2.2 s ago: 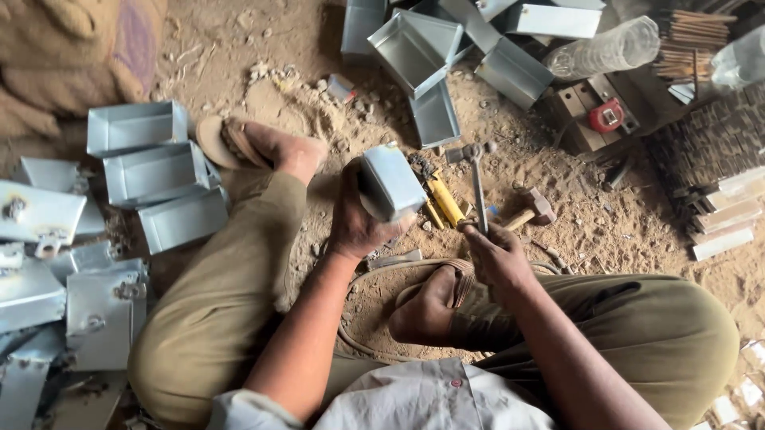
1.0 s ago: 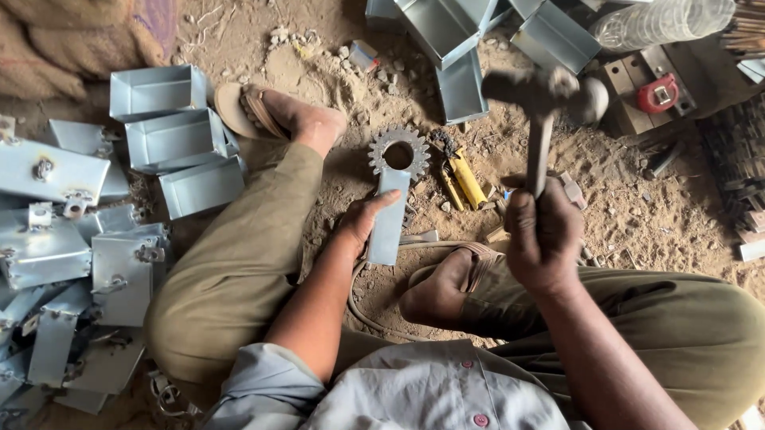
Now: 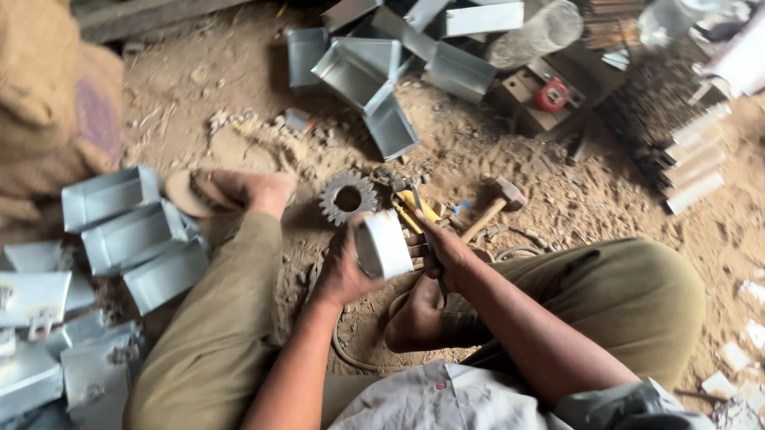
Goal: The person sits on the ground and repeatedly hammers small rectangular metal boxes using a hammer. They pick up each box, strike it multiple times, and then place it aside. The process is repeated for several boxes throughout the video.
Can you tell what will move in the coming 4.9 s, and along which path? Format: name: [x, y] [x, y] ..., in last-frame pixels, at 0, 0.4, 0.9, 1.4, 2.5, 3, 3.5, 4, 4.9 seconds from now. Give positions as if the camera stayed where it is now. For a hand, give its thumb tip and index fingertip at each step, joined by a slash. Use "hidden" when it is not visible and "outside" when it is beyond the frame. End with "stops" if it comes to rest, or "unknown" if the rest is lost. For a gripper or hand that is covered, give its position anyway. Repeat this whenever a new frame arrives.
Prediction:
ball-peen hammer with metal handle: [420, 213] [408, 204] [393, 191] [447, 142] [384, 214] [406, 181] [443, 181] [497, 181] [433, 159]
open rectangular sheet-metal box: [385, 245] [408, 247] [379, 259] [357, 249] [362, 247] [337, 221] [335, 183] [338, 182] [343, 187]
left hand: [395, 278]/[358, 213] [404, 285]/[411, 251] [385, 272]/[384, 229] [355, 237]/[362, 241] [357, 231]/[364, 241] [340, 223]/[320, 197] [361, 210]/[304, 179] [355, 212]/[302, 178] [364, 209]/[308, 183]
right hand: [420, 216]/[413, 245] [419, 209]/[402, 223] [390, 253]/[386, 226] [436, 213]/[426, 212] [405, 234]/[412, 235] [423, 222]/[428, 229] [465, 222]/[460, 215] [448, 226]/[448, 224] [403, 200]/[408, 201]

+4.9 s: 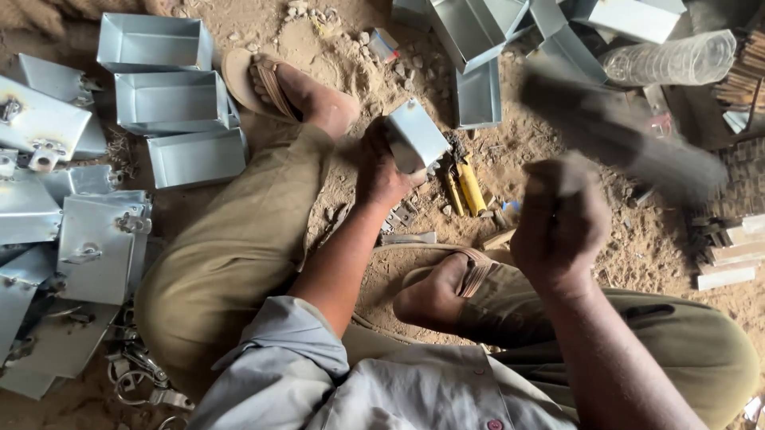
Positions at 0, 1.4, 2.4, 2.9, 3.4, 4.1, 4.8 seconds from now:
ball-peen hammer with metal handle: [598, 155] [521, 235] [480, 211] hidden hidden [472, 215] [588, 272]
open rectangular sheet-metal box: [415, 136] [438, 140] [90, 192] [123, 162] [137, 143] [208, 176] [208, 176]
left hand: [425, 168]/[381, 116] [430, 157]/[417, 115] [78, 145]/[104, 139] [116, 148]/[138, 168] [132, 136]/[144, 172] [220, 103]/[140, 110] [466, 248]/[456, 226]
right hand: [535, 185]/[534, 188] [505, 258]/[518, 276] [445, 234]/[449, 239] unknown

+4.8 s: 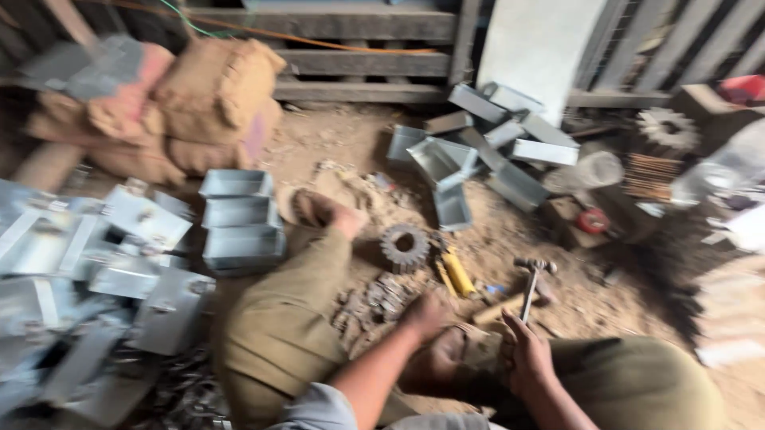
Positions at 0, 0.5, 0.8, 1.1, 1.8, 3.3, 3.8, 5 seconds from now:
ball-peen hammer with metal handle: [530, 293] [565, 303] [572, 302] [537, 301] [513, 308] [502, 316] [552, 259] [516, 282]
open rectangular sheet-metal box: [435, 162] [435, 162] [435, 162] [435, 162] [435, 162] [435, 162] [435, 162] [439, 186]
left hand: [451, 307]/[442, 293] [505, 353]/[490, 330] [502, 329]/[482, 317] [467, 345]/[440, 341] [429, 352]/[424, 354] [434, 366]/[426, 363] [435, 360]/[424, 358] [436, 183]/[437, 185]
right hand: [506, 314]/[514, 332] [530, 327]/[530, 331] [532, 330]/[533, 329] [506, 329]/[511, 337] [490, 316]/[495, 335] [492, 325]/[497, 341] [548, 277]/[544, 274] [522, 291]/[522, 295]

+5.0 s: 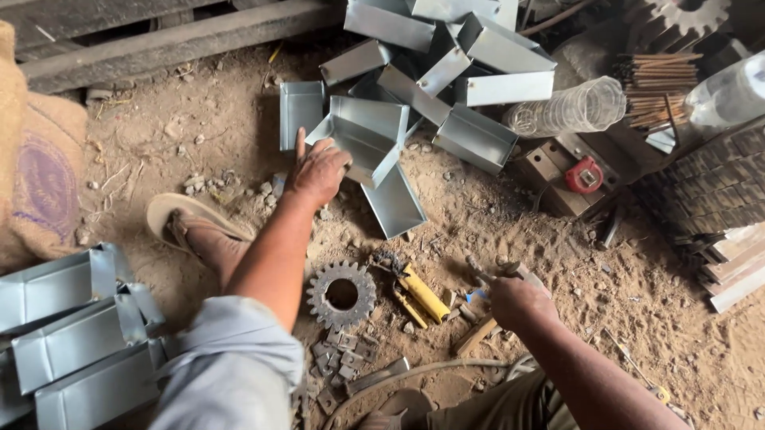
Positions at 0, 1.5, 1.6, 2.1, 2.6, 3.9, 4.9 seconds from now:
ball-peen hammer with metal handle: [488, 278] [406, 297] [478, 309] [470, 331] [494, 393] [381, 368] [383, 356]
open rectangular sheet-metal box: [354, 149] [322, 291] [327, 289] [332, 298] [350, 280] [345, 301] [334, 311]
left hand: [342, 168]/[346, 166] [325, 264]/[314, 252] [323, 263]/[317, 258] [336, 271]/[325, 250] [355, 301]/[324, 262] [348, 314]/[333, 289] [340, 332]/[330, 296]
right hand: [498, 294]/[498, 293] [435, 353]/[429, 335] [459, 359]/[458, 342] [486, 396]/[485, 387] outside [421, 405]/[419, 398] [419, 408]/[423, 405]

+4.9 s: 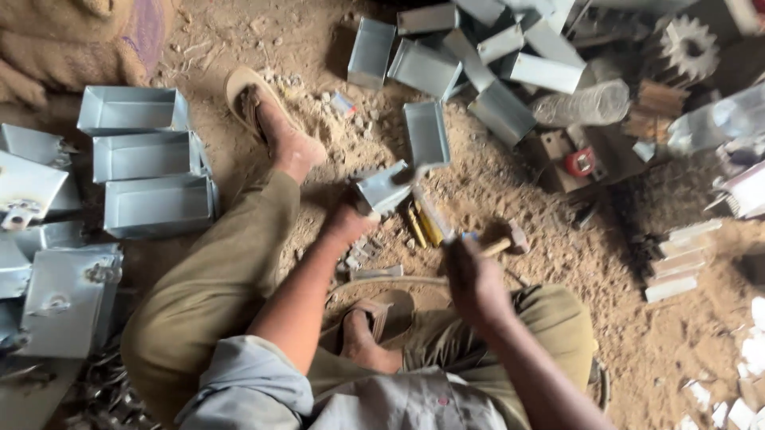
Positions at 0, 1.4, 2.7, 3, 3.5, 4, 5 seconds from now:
ball-peen hammer with metal handle: [430, 211] [448, 239] [402, 196] [408, 212] [406, 221] [465, 196] [474, 198]
open rectangular sheet-metal box: [382, 189] [380, 218] [370, 242] [368, 246] [367, 249] [346, 176] [352, 187]
left hand: [372, 215]/[372, 186] [359, 223]/[364, 216] [372, 236]/[374, 228] [372, 239]/[372, 229] [369, 238]/[370, 234] [348, 169]/[323, 175] [340, 178]/[344, 187]
right hand: [448, 251]/[448, 254] [460, 279]/[459, 280] [425, 231]/[422, 232] [428, 232]/[427, 228] [433, 246]/[433, 244] [478, 242]/[478, 244] [469, 243]/[466, 241]

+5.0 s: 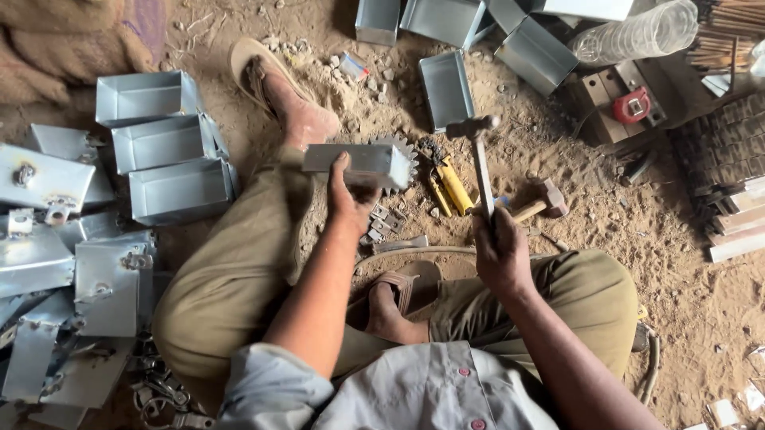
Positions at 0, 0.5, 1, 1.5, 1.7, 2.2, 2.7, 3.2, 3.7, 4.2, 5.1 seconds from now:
ball-peen hammer with metal handle: [482, 170] [422, 196] [430, 180] [416, 183] [494, 132] [468, 155] [452, 166] [433, 222] [414, 284] [587, 141] [416, 186]
open rectangular sheet-metal box: [357, 165] [387, 163] [395, 152] [393, 144] [385, 144] [393, 148] [392, 158] [392, 189] [382, 181] [384, 217] [383, 221]
left hand: [342, 158]/[351, 164] [353, 184]/[391, 184] [395, 177]/[379, 148] [381, 169]/[365, 154] [381, 174]/[361, 155] [387, 179]/[365, 160] [391, 185]/[375, 163] [378, 193]/[387, 182] [366, 190]/[395, 179] [394, 215]/[390, 207] [389, 213]/[386, 211]
right hand: [478, 219]/[476, 217] [446, 234]/[449, 219] [460, 220]/[458, 210] [451, 212]/[450, 206] [464, 194]/[463, 195] [440, 192]/[442, 192] [465, 216]/[468, 216] [445, 268]/[450, 268] [441, 326]/[448, 326] [532, 215]/[531, 218] [443, 215]/[444, 210]

